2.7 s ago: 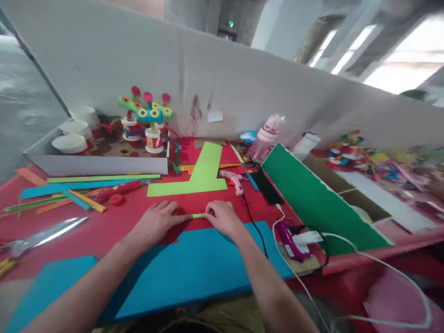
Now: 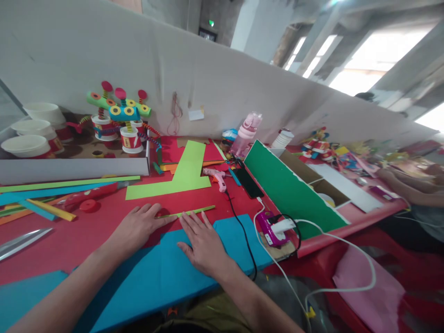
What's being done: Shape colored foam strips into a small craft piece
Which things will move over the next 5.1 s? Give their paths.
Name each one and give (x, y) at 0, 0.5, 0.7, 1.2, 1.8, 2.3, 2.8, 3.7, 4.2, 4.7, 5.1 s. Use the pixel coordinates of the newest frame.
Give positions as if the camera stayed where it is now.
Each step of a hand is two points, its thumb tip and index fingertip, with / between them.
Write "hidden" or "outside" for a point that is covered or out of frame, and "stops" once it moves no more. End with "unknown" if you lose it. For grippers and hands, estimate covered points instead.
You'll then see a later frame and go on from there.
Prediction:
left hand: (158, 224)/(176, 214) (158, 222)/(176, 214) (157, 221)/(177, 214) (154, 220)/(178, 214) (158, 223)/(176, 216) (165, 220)/(168, 220) (164, 220)/(170, 219) (172, 221)/(190, 214) stops
right hand: (178, 245)/(179, 217) (194, 233)/(196, 209) (201, 222)/(204, 206) (200, 210)/(202, 208) (197, 214)/(199, 215) (199, 211)/(202, 214) (197, 209)/(205, 213) (196, 210)/(205, 212) (207, 217)/(200, 210) (195, 230)/(191, 216) (208, 223)/(204, 210)

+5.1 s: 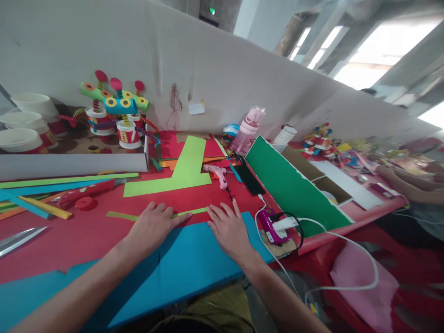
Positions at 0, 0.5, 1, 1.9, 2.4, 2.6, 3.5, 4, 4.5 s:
narrow lime green strip: (175, 215) (177, 216) (154, 224) (136, 232) (137, 232) (127, 235) (134, 233) stops
left hand: (172, 220)/(190, 213) (173, 222)/(187, 215) (114, 227)/(125, 228) (96, 246)/(110, 242) (94, 242)/(100, 245) (96, 243)/(111, 237) (99, 238)/(96, 245) stops
right hand: (208, 221)/(204, 207) (198, 185)/(180, 185) (143, 225)/(145, 214) (139, 235)/(136, 234) (134, 234)/(131, 231) (133, 237)/(127, 233) (135, 229)/(147, 231) (137, 228)/(148, 228) (142, 225)/(147, 226)

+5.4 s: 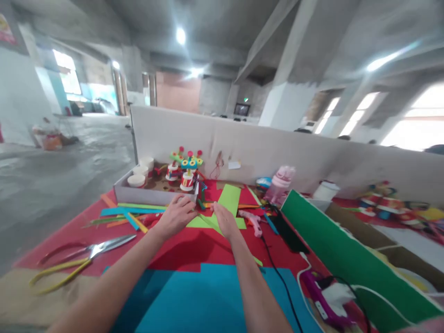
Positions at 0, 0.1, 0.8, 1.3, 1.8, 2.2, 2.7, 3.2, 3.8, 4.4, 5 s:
narrow lime green strip: (221, 232) (223, 233) (216, 263) (209, 263) (206, 262) (205, 263) (214, 265) (207, 267) stops
left hand: (195, 217)/(194, 218) (199, 209)/(201, 209) (198, 221)/(200, 220) (195, 207)/(194, 210) (201, 216)/(194, 220) (200, 217)/(191, 219) (188, 225)/(192, 220) (191, 220)/(189, 222) (193, 219)/(189, 216) (197, 218)/(196, 210) (196, 220)/(193, 222)
right hand: (212, 205)/(205, 213) (212, 201)/(200, 219) (205, 213)/(194, 223) (196, 218)/(195, 217) (202, 215)/(194, 222) (197, 217)/(194, 222) (191, 229)/(188, 237) (191, 222)/(186, 231) (187, 224)/(185, 233) (191, 222)/(189, 229) (192, 220)/(189, 227)

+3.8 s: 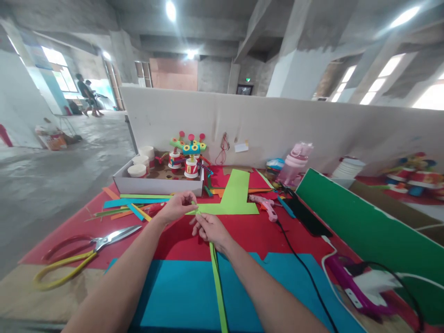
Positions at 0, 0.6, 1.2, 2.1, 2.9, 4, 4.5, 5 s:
narrow lime green strip: (214, 259) (217, 257) (216, 258) (220, 256) (223, 259) (220, 250) stops
left hand: (199, 207)/(196, 204) (204, 206)/(202, 198) (203, 208)/(200, 210) (202, 206)/(199, 209) (205, 205)/(199, 208) (203, 206)/(196, 211) (205, 206)/(199, 212) (199, 198)/(191, 205)
right hand: (194, 212)/(192, 223) (197, 210)/(196, 218) (199, 208)/(196, 215) (198, 209)/(196, 216) (199, 207)/(197, 213) (196, 210)/(196, 217) (200, 207)/(197, 215) (196, 211)/(196, 222)

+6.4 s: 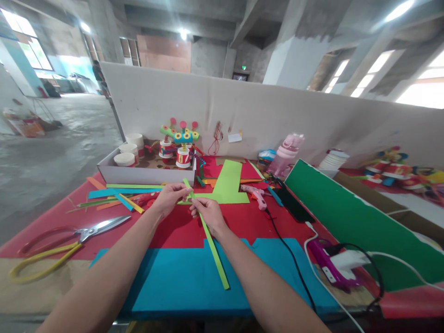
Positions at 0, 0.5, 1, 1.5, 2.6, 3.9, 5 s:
narrow lime green strip: (206, 229) (206, 231) (206, 238) (202, 227) (198, 221) (194, 206) (178, 188)
left hand: (193, 190)/(189, 195) (185, 184)/(181, 188) (197, 196)/(191, 200) (188, 187)/(182, 193) (174, 176)/(169, 183) (194, 193)/(186, 199) (178, 179)/(173, 186)
right hand: (190, 198)/(188, 203) (189, 201)/(186, 206) (190, 198)/(188, 206) (187, 201)/(186, 210) (184, 207)/(184, 215) (190, 198)/(188, 206) (187, 204)/(185, 210)

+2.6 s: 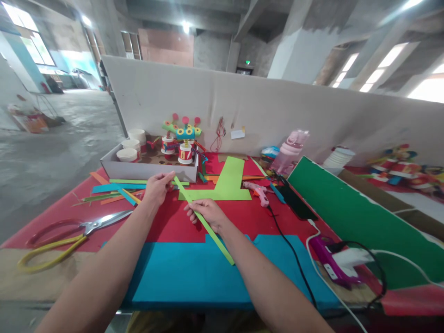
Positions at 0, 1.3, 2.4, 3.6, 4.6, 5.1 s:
narrow lime green strip: (200, 216) (196, 202) (180, 183) (205, 209) (147, 169) (160, 182)
left hand: (176, 172)/(171, 178) (196, 189)/(188, 195) (180, 174)/(176, 182) (203, 193)/(199, 199) (144, 163)/(140, 170) (145, 178)/(141, 175)
right hand: (186, 202)/(186, 211) (192, 193)/(190, 202) (189, 200)/(187, 206) (198, 193)/(194, 202) (204, 191)/(202, 201) (213, 185)/(209, 197)

